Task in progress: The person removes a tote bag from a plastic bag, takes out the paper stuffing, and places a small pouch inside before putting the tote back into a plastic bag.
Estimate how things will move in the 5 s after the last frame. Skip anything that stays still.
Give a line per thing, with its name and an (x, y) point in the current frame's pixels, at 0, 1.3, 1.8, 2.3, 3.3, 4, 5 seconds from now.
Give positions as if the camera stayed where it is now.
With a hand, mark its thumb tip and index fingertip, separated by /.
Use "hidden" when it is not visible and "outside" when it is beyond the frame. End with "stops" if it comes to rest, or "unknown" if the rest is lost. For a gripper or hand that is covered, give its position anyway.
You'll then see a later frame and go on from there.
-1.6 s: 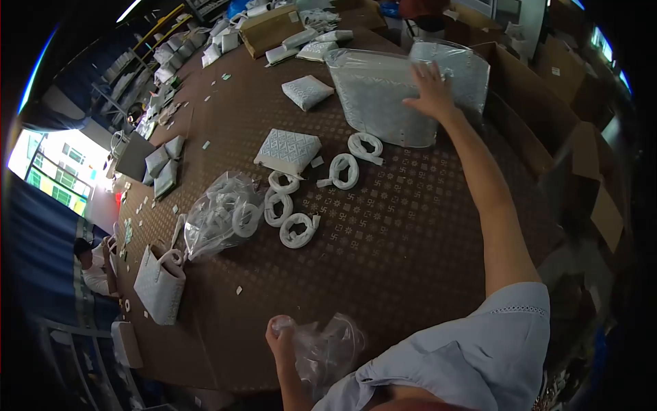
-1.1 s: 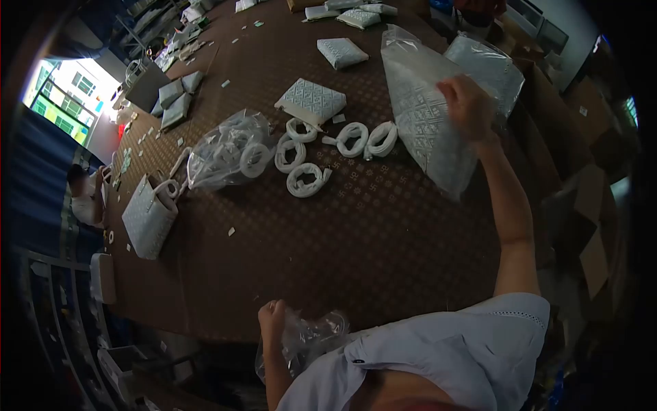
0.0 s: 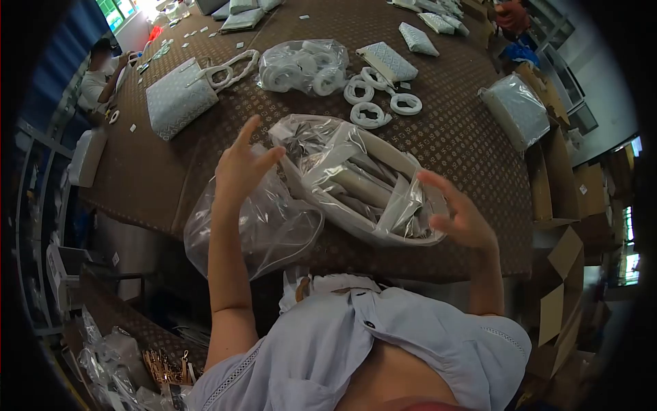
white patterned tote bag: (357, 182) (379, 214) (372, 222) (343, 155) (319, 137) (320, 134) (343, 147)
clear plastic tote cover: (354, 177) (379, 214) (369, 221) (352, 155) (325, 141) (322, 139) (343, 152)
bunch of clear plastic bags: (257, 226) (233, 260) (256, 276) (283, 223) (304, 233) (333, 255) (308, 273)
left hand: (285, 154)/(260, 128) (313, 287)/(311, 232) (329, 275)/(326, 245) (312, 174)/(303, 151) (351, 216)/(341, 180) (367, 208)/(364, 201) (335, 226)/(328, 226)
right hand: (434, 204)/(427, 170) (440, 161)/(445, 148) (472, 209)/(467, 213) (430, 177)/(428, 187) (376, 193)/(382, 189) (376, 205)/(376, 200) (415, 163)/(416, 152)

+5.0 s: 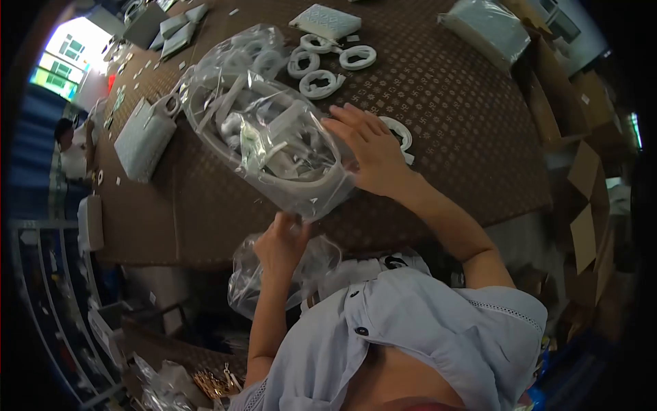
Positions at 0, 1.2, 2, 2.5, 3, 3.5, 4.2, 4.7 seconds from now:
white patterned tote bag: (269, 142) (276, 152) (317, 158) (312, 166) (330, 162) (312, 166) (315, 146) (326, 149)
clear plastic tote cover: (271, 146) (294, 169) (144, 220) hidden hidden hidden hidden hidden
bunch of clear plastic bags: (282, 275) (232, 242) (147, 257) (194, 241) (175, 176) (185, 180) (187, 199) (194, 205)
left hand: (297, 220)/(290, 222) (199, 175)/(195, 163) (108, 248)/(100, 238) (261, 208)/(257, 179) (279, 115)/(267, 97) (283, 111)/(267, 110) (264, 130)/(252, 101) (261, 126)/(245, 105)
right hand: (355, 128)/(349, 116) (359, 165)/(351, 142) (406, 122)/(395, 105) (363, 44)/(355, 43) (352, 92)/(366, 88) (350, 140)/(342, 93) (332, 229)/(306, 220) (299, 160)/(297, 146)

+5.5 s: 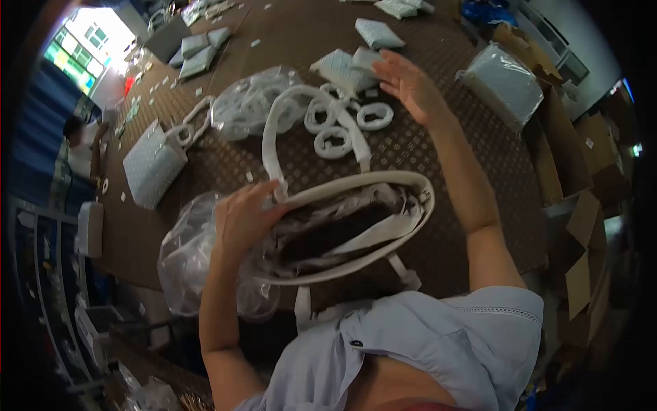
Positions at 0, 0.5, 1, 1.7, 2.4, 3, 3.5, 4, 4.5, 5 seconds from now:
white patterned tote bag: (344, 228) (335, 232) (349, 240) (346, 233) (350, 253) (348, 259) (378, 262) (365, 264) (369, 262) (370, 251)
bunch of clear plastic bags: (210, 259) (207, 269) (214, 279) (246, 301) (229, 294) (226, 271) (258, 271) (231, 276) (230, 278) (230, 309)
small white patterned pouch: (365, 62) (398, 77) stops
crumpled paper stuffing: (344, 226) (320, 240) (527, 156) (621, 199) hidden hidden hidden hidden hidden hidden
crumpled paper stuffing: hidden hidden (353, 228) (353, 228) (390, 207) (445, 174) (614, 122) hidden hidden hidden
coiled white strap: hidden hidden hidden hidden hidden hidden (414, 249) (391, 250) (373, 250) hidden
left hand: (285, 205)/(273, 186) (283, 214)/(272, 194) (285, 233)/(283, 211) (290, 236)/(286, 212) (297, 244)/(297, 224) (301, 232)/(305, 217) (319, 235)/(324, 215) (320, 232)/(321, 217) (317, 229)/(320, 222) (207, 285)/(198, 273)
right hand: (394, 68)/(383, 64) (356, 238)/(336, 216) (558, 145)/(556, 121) (612, 191)/(615, 189) (351, 254)/(338, 242) (523, 200)/(528, 158) (611, 140)/(629, 148) (383, 261)/(374, 258) (377, 256)/(371, 239) (423, 221)/(422, 203)

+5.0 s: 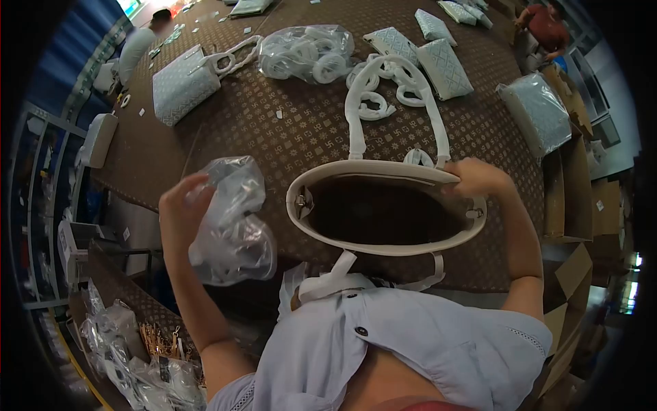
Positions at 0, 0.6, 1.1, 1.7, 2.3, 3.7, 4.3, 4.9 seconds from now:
white patterned tote bag: (385, 208) (166, 141) (132, 127) stops
bunch of clear plastic bags: (231, 224) (187, 227) (167, 195) (297, 211) (399, 150) (354, 181) (269, 219) (213, 235)
coiled white strap: (418, 159) (418, 159) (418, 159) (418, 159) (428, 120) (420, 106) stops
white patterned tote bag: (536, 113) (536, 113) (536, 113) (536, 113) (536, 113) (489, 202) (431, 188) (303, 177)
clear plastic tote cover: (536, 113) (536, 113) (536, 113) (536, 113) (536, 113) (490, 199) (435, 184) (299, 174)
left hand: (216, 192)/(211, 177) (195, 246)/(197, 243) (171, 221)/(174, 220) (335, 164)/(334, 161) (432, 123)/(428, 104) (411, 160)/(407, 152) (336, 220)/(339, 201) (225, 158)/(211, 131)
right hand: (445, 188)/(446, 175) (169, 120)/(177, 124) (128, 138)/(140, 141) (357, 189)/(352, 187) (546, 154)/(544, 163) (525, 207)/(523, 213) (417, 189)/(436, 175) (371, 207)/(396, 179)

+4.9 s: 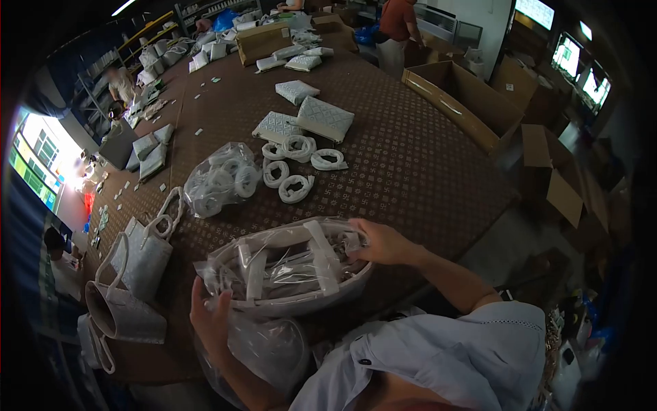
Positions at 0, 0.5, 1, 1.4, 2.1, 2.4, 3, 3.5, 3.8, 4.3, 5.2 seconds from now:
bunch of clear plastic bags: (257, 354) (294, 336) (281, 331) (276, 338) (275, 342) (275, 357) (218, 333) (252, 305) (266, 302) (291, 299) (295, 309)
white patterned tote bag: (289, 267) (319, 235) (309, 240) (304, 242) (322, 253) (303, 264) (308, 244) (297, 217) (294, 213) (286, 216) (274, 223)
clear plastic tote cover: (285, 267) (314, 231) (303, 239) (302, 237) (317, 245) (299, 258) (310, 235) (303, 215) (295, 211) (289, 216) (280, 223)
left hand: (225, 292)/(200, 279) (232, 268)/(236, 270) (216, 268)/(219, 268) (207, 289)/(199, 283) (294, 267)/(272, 249) (303, 304)/(282, 280) (249, 268)/(233, 247) (265, 254)/(260, 245) (299, 259)/(282, 232) (338, 259)/(329, 248) (351, 257)/(348, 257)
right hand: (349, 251)/(350, 220) (380, 174)/(382, 166) (394, 140)/(389, 130) (380, 173)/(378, 172) (331, 225)/(341, 221) (303, 219)/(302, 188) (356, 186)/(361, 188) (354, 206)/(354, 212) (352, 205)/(357, 196) (355, 220)/(357, 212) (359, 248)/(362, 234)

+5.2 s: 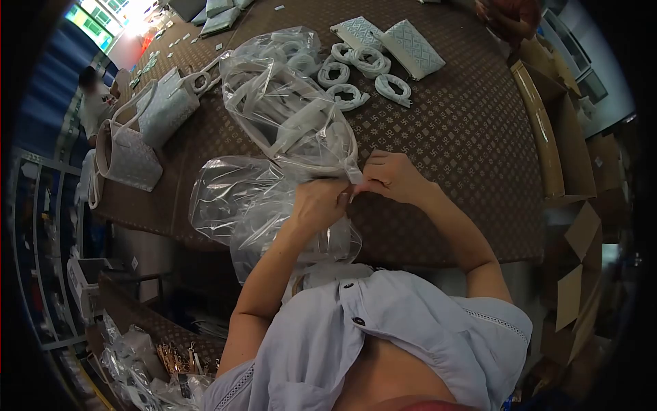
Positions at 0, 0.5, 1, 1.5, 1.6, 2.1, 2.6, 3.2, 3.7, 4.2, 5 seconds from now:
bunch of clear plastic bags: (262, 216) (256, 212) (242, 212) (253, 211) (250, 209) (251, 214) (232, 173) (162, 166) (167, 221) (192, 180) (212, 141)
white patterned tote bag: (289, 118) (289, 118) (300, 126) (302, 124) (303, 128) (328, 131) (317, 139) (339, 155) (324, 147) (321, 164) (338, 141)
clear plastic tote cover: (292, 121) (292, 120) (317, 138) (324, 141) (322, 141) (334, 152) (334, 157) (208, 173) hidden hidden hidden
left hand: (348, 196)/(346, 194) (345, 194)/(339, 197) (315, 218)/(307, 223) (321, 221)/(310, 229) (319, 220)/(307, 229) (331, 243)/(321, 247) (228, 89)/(221, 89) (145, 172)/(144, 159) (228, 169)/(215, 127) (259, 187)/(256, 180) (298, 92)/(305, 74)
right hand: (361, 192)/(373, 181) (371, 174)/(375, 172) (410, 134)/(419, 106) (411, 144)/(424, 118) (401, 158)/(414, 145) (408, 165)/(404, 174) (395, 180)/(394, 159) (444, 142)/(438, 131) (400, 119)/(392, 106) (435, 26)/(441, 32) (376, 133)/(378, 108)

